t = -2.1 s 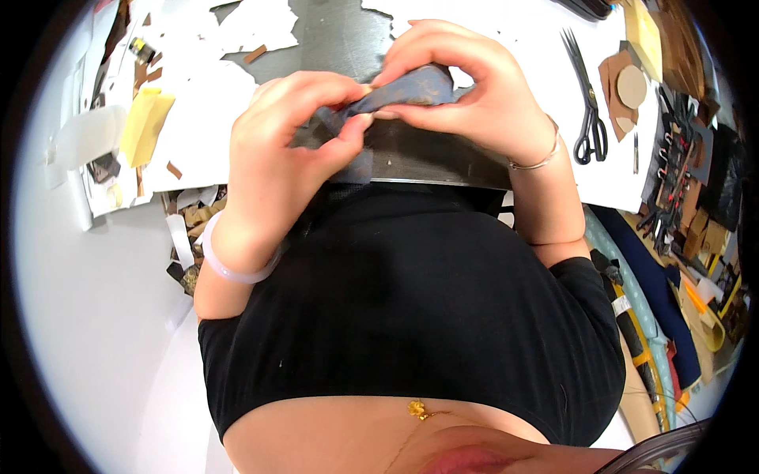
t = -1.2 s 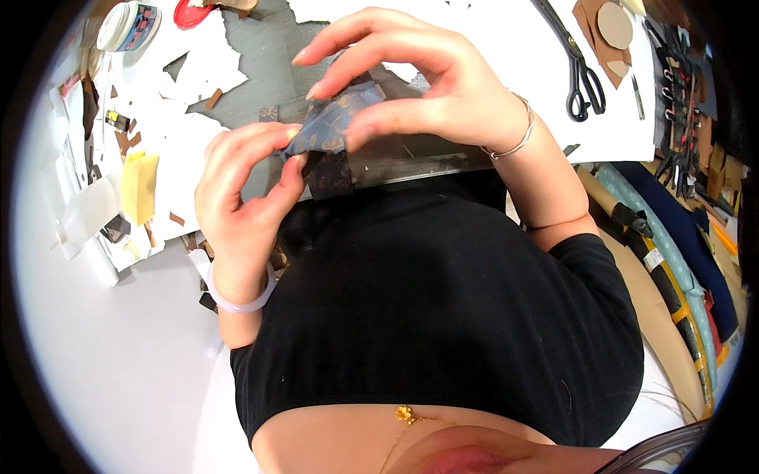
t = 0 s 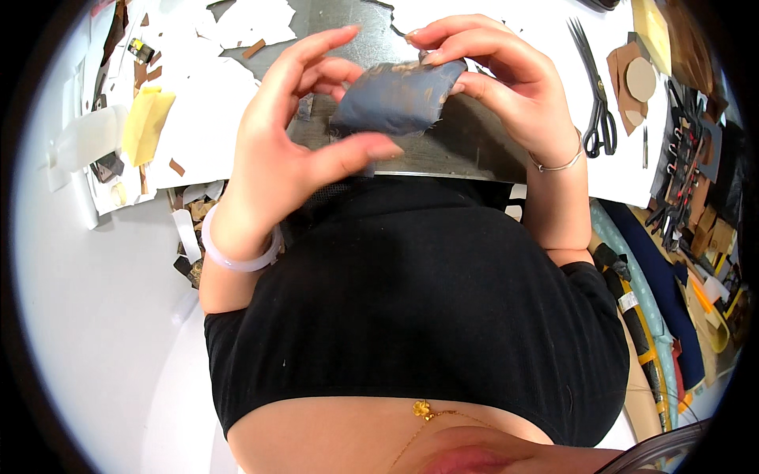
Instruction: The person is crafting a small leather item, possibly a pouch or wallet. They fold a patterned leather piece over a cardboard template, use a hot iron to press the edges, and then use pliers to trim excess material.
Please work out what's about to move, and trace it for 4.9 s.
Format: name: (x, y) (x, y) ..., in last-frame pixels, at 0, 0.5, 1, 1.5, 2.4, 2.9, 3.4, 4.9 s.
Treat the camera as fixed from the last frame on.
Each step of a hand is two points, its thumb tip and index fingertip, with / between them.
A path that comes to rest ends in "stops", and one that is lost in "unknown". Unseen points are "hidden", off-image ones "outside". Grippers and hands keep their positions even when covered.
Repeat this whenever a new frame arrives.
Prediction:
cardboard oval with blue patterned covering: (397, 97) (410, 122) (389, 134) (420, 174) (421, 166) (445, 118) (447, 99) (272, 102)
left hand: (384, 136)/(360, 40) (362, 139)/(381, 121) (336, 141)/(384, 119) (392, 205)/(410, 191) (402, 200)/(396, 187) (379, 155)/(358, 99) (364, 143)/(361, 124) (244, 137)/(238, 109)
right hand: (449, 83)/(431, 55) (460, 65)/(433, 23) (424, 118)/(408, 18) (470, 147)/(468, 45) (482, 142)/(474, 41) (482, 120)/(495, 24) (460, 109)/(488, 36) (280, 116)/(256, 95)

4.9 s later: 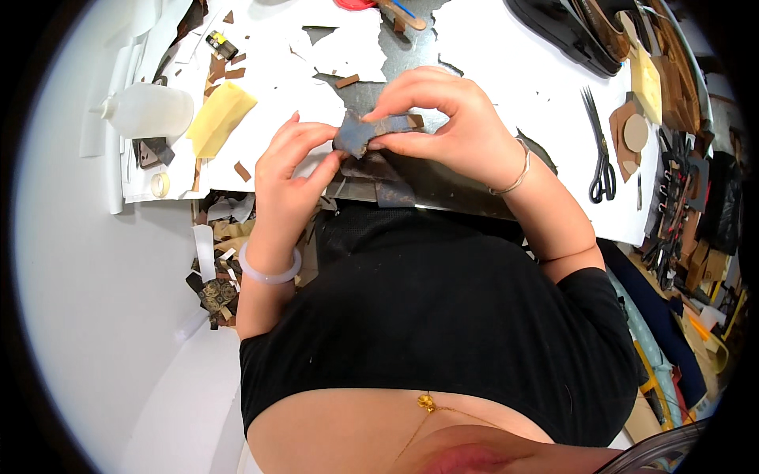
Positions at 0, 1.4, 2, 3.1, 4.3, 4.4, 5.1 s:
cardboard oval with blue patterned covering: (375, 130) (352, 146) (347, 140) (326, 105) (282, 144) (281, 145) (282, 159)
left hand: (331, 157)/(334, 130) (361, 160)/(351, 126) (360, 153)/(354, 125) (351, 109)/(349, 85) (293, 145)/(283, 128) (293, 146)/(283, 129) (285, 159)/(275, 135)
right hand: (387, 144)/(375, 120) (372, 148)/(367, 125) (379, 145)/(367, 128) outside unknown

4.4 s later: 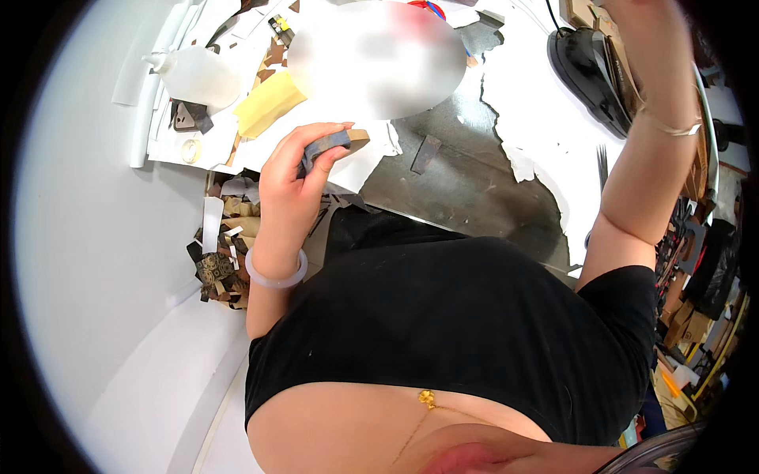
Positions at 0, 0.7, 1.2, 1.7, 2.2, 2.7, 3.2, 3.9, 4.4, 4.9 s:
cardboard oval with blue patterned covering: (333, 146) (334, 159) (332, 164) (334, 165) (335, 165) (336, 164) (337, 160) (332, 167) (336, 163) (337, 159)
yellow-handled mini iron: hidden (386, 101) (384, 107) (382, 110) (389, 113) (394, 116) (383, 112) stops
left hand: (344, 149)/(339, 131) (335, 159)/(334, 136) (343, 161)/(340, 140) (345, 170)/(336, 150) (352, 180)/(342, 146) (352, 167)/(345, 147) (343, 162)/(337, 148) (349, 172)/(341, 153) (347, 161)/(341, 142) (345, 159)/(338, 144)
right hand: outside (411, 103)/(404, 88) (412, 107)/(407, 99) (410, 112)/(410, 98) (419, 116)/(426, 105) (421, 119)/(431, 108) (411, 115)/(422, 104) (416, 115)/(424, 106) stops

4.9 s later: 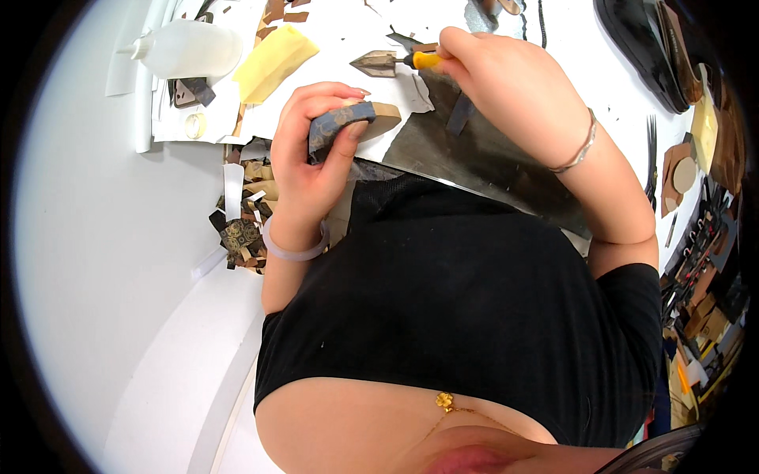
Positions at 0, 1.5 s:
yellow-handled mini iron: (413, 60) (458, 71)
right hand: (449, 67)/(461, 58) (500, 74)/(496, 68)

